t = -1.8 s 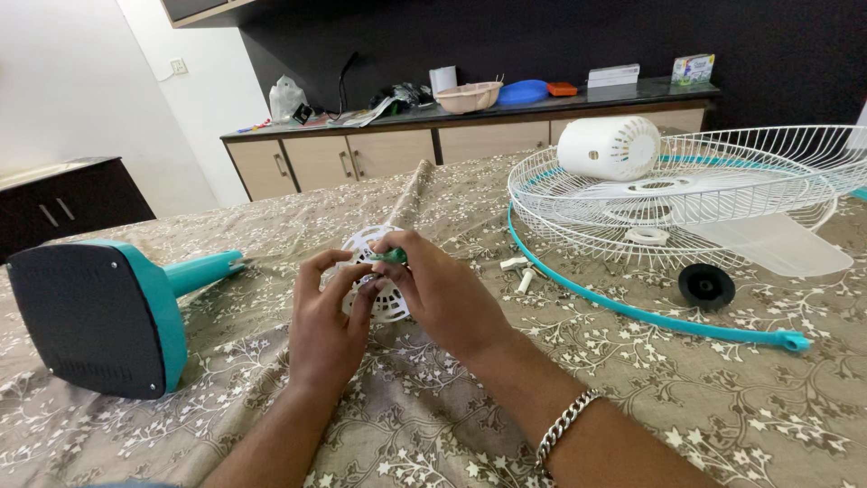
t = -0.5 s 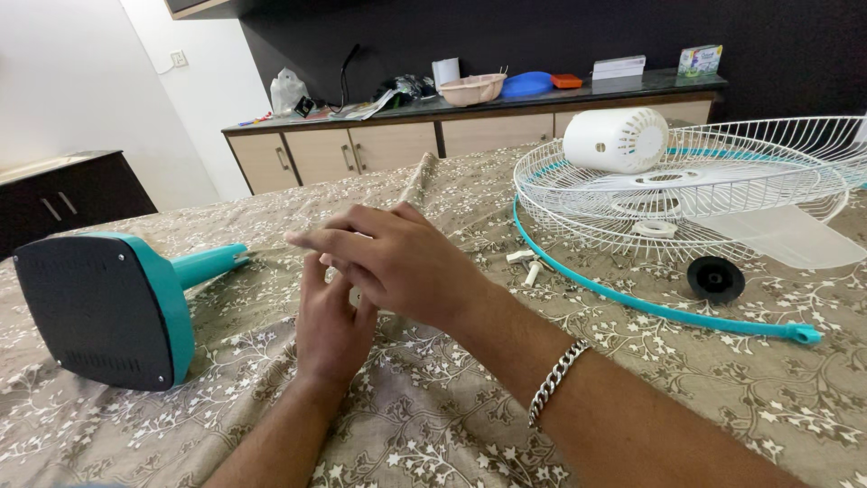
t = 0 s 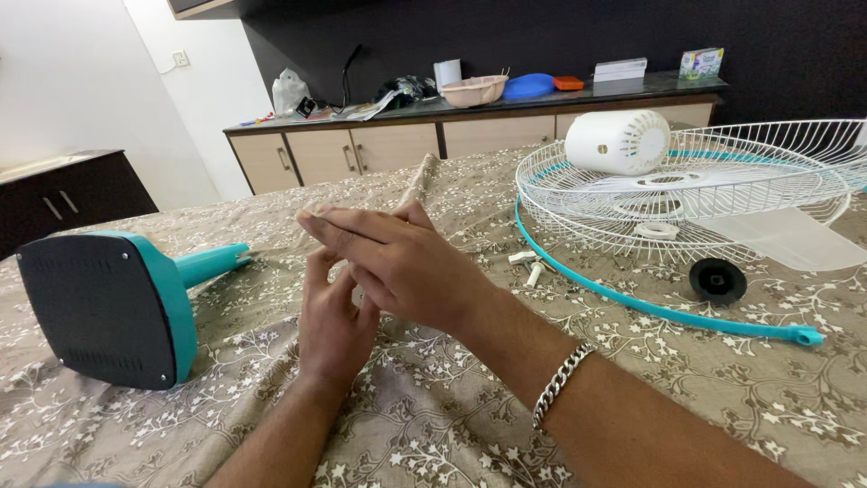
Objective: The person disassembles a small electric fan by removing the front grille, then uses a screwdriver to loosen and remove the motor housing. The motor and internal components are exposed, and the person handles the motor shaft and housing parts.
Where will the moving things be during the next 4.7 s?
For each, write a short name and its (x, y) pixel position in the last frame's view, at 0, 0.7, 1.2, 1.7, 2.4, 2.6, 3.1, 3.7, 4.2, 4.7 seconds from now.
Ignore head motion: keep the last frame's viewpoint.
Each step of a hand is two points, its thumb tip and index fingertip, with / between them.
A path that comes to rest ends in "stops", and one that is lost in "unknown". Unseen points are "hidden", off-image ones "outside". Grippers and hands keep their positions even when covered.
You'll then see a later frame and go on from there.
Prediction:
fan motor with round white vented cover: (366, 275) (373, 272) (377, 271) (378, 274) (375, 272) (377, 273) (374, 273) (372, 273) (377, 270) (385, 271)
left hand: (378, 285)/(371, 262) (386, 281)/(372, 253) (386, 279)/(374, 253) (387, 280)/(378, 254) (383, 281)/(373, 261) (384, 282)/(375, 253) (382, 282)/(374, 253) (381, 282)/(373, 251) (370, 264)/(366, 248) (383, 276)/(372, 257)
right hand: (344, 263)/(309, 228) (347, 272)/(323, 245) (347, 258)/(320, 218) (337, 259)/(308, 238) (356, 264)/(323, 237) (332, 261)/(314, 252) (337, 260)/(308, 246) (329, 267)/(307, 251) (341, 249)/(316, 242) (339, 234)/(311, 215)

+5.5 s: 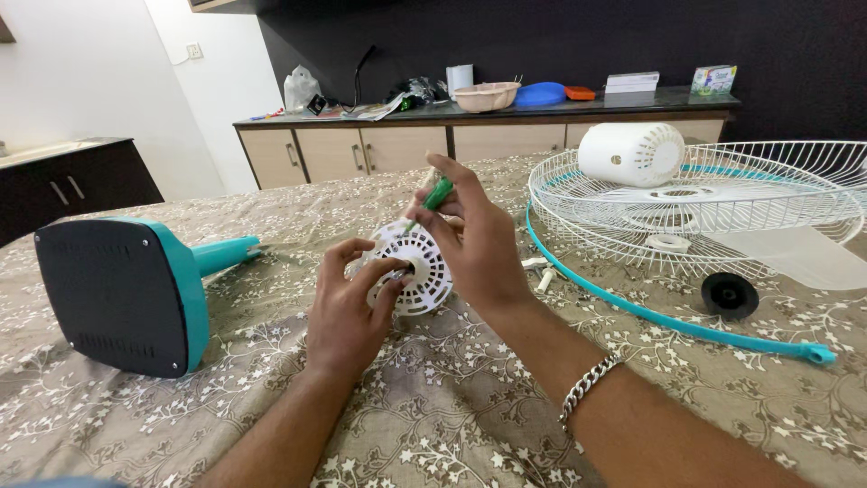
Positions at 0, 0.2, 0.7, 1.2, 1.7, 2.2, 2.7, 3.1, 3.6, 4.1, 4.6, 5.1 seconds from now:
green-handled screwdriver: (435, 198) (438, 195) (422, 214) (419, 224) (416, 221) (418, 217) (397, 230) (380, 241) (358, 255) (493, 188) (466, 283) (470, 278)
left hand: (402, 283)/(398, 268) (402, 281)/(398, 265) (404, 280)/(396, 268) (406, 280)/(398, 264) (401, 279)/(399, 264) (404, 280)/(398, 265) (404, 283)/(398, 265) (392, 285)/(390, 257) (384, 283)/(382, 265) (398, 276)/(391, 264) (409, 277)/(366, 248) (420, 313)/(356, 238)
right hand: (418, 212)/(429, 162) (425, 205)/(434, 170) (410, 225)/(411, 209) (406, 237)/(409, 219) (405, 236)/(404, 219) (406, 231)/(405, 217) (382, 256)/(359, 222) (373, 272)/(343, 251) (368, 263)/(350, 234) (480, 184)/(473, 185) (437, 282)/(440, 278) (440, 272)/(436, 277)

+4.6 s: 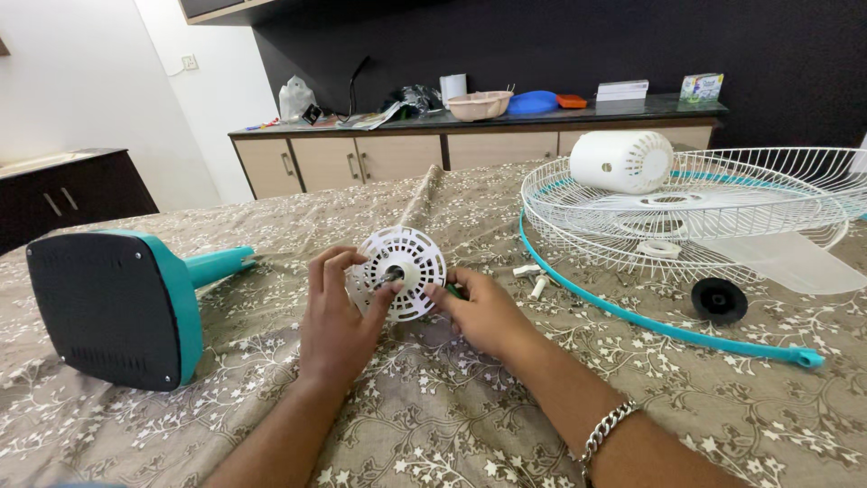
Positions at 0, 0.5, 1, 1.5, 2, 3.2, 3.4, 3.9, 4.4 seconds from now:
green-handled screwdriver: (457, 290) (461, 284) (458, 282) (461, 283) (465, 283) (475, 298) stops
left hand: (400, 285)/(356, 257) (411, 321)/(346, 248) (409, 322)/(353, 255) (385, 328)/(348, 249) (378, 320)/(358, 256) (374, 308)/(354, 256) stops
right hand: (428, 289)/(432, 285) (431, 279)/(428, 284) (433, 279)/(436, 282) (437, 280)/(440, 282) (438, 278)/(442, 282) (508, 277)/(510, 277) (553, 287)/(552, 282) (581, 315)/(584, 306) (568, 318)/(580, 312)

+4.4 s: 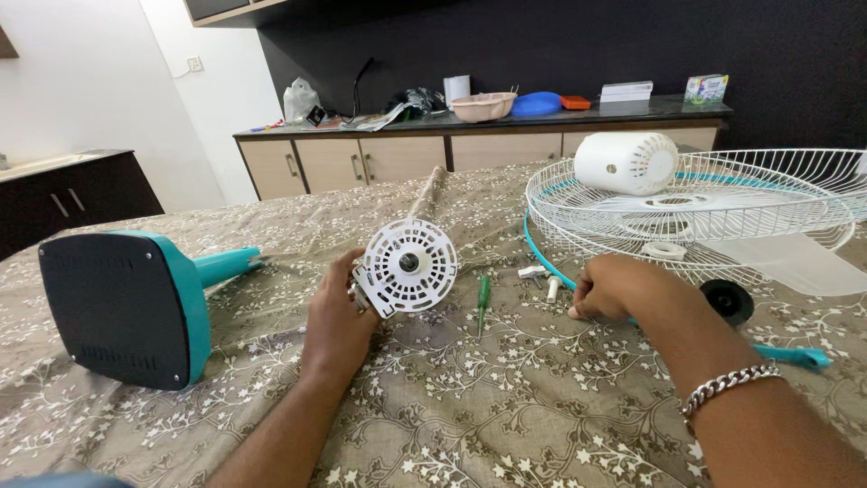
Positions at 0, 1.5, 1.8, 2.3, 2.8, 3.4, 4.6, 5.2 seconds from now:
small metal screw: hidden (455, 272) (440, 263) (422, 279) (415, 271) hidden (411, 274) (417, 279)
left hand: (383, 307)/(360, 253) (389, 303)/(355, 252) (390, 306)/(353, 253) (391, 305)/(353, 252) (385, 304)/(350, 249) (386, 307)/(347, 250) (386, 307)/(342, 248) (390, 305)/(339, 248)
right hand: (574, 320)/(586, 313) (465, 268)/(461, 266) (454, 263)/(442, 259) (428, 280)/(427, 283) (424, 275)/(424, 275) (420, 276)/(426, 275) (420, 285)/(425, 272) (470, 264)/(476, 258)

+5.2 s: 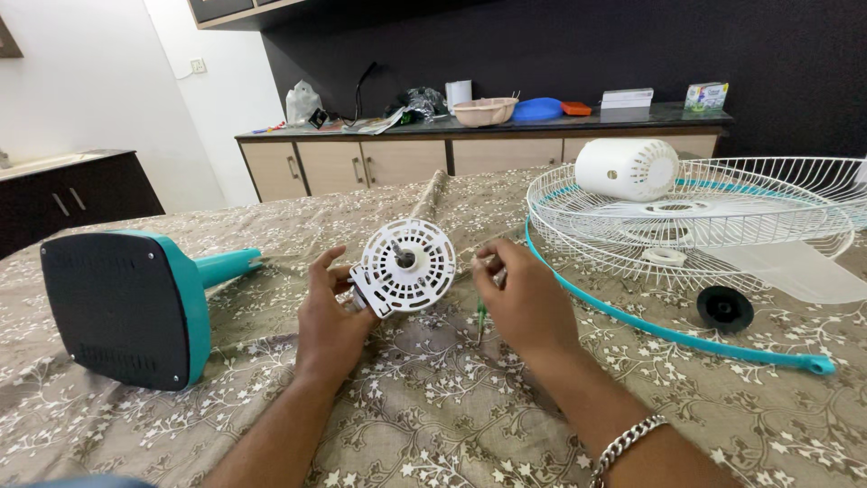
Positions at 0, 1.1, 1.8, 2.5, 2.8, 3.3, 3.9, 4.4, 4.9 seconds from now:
green-handled screwdriver: (481, 312) hidden (471, 298) (461, 260) (455, 267) (447, 272) (430, 269) (413, 266) (411, 262)
left hand: (392, 308)/(342, 250) (420, 316)/(370, 246) (419, 324)/(369, 248) (418, 325)/(370, 254) (422, 326)/(372, 253) (424, 328)/(373, 251) (422, 323)/(379, 254) (424, 325)/(377, 249) (420, 325)/(373, 255)
right hand: (472, 268)/(477, 261) (441, 301)/(437, 254) (475, 315)/(480, 295) (442, 274)/(450, 263) (437, 282)/(452, 262) (430, 287)/(444, 264) (410, 288)/(399, 253) (422, 285)/(407, 258) (416, 279)/(401, 244)

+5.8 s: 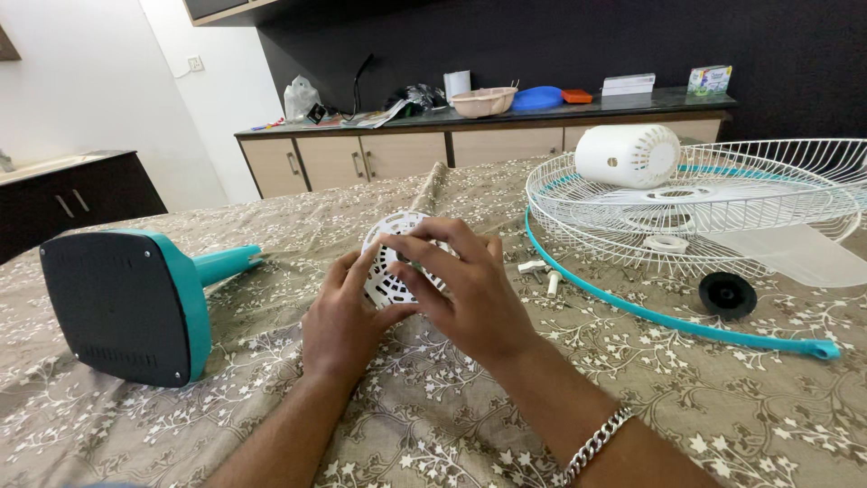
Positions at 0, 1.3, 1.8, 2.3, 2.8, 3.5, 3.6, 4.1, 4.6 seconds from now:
right hand: (403, 275)/(390, 247) (414, 271)/(395, 228) (410, 275)/(391, 231) (407, 275)/(395, 243) (404, 277)/(390, 243) (405, 284)/(384, 236) (398, 291)/(372, 255) (404, 282)/(375, 248) (408, 277)/(389, 239)

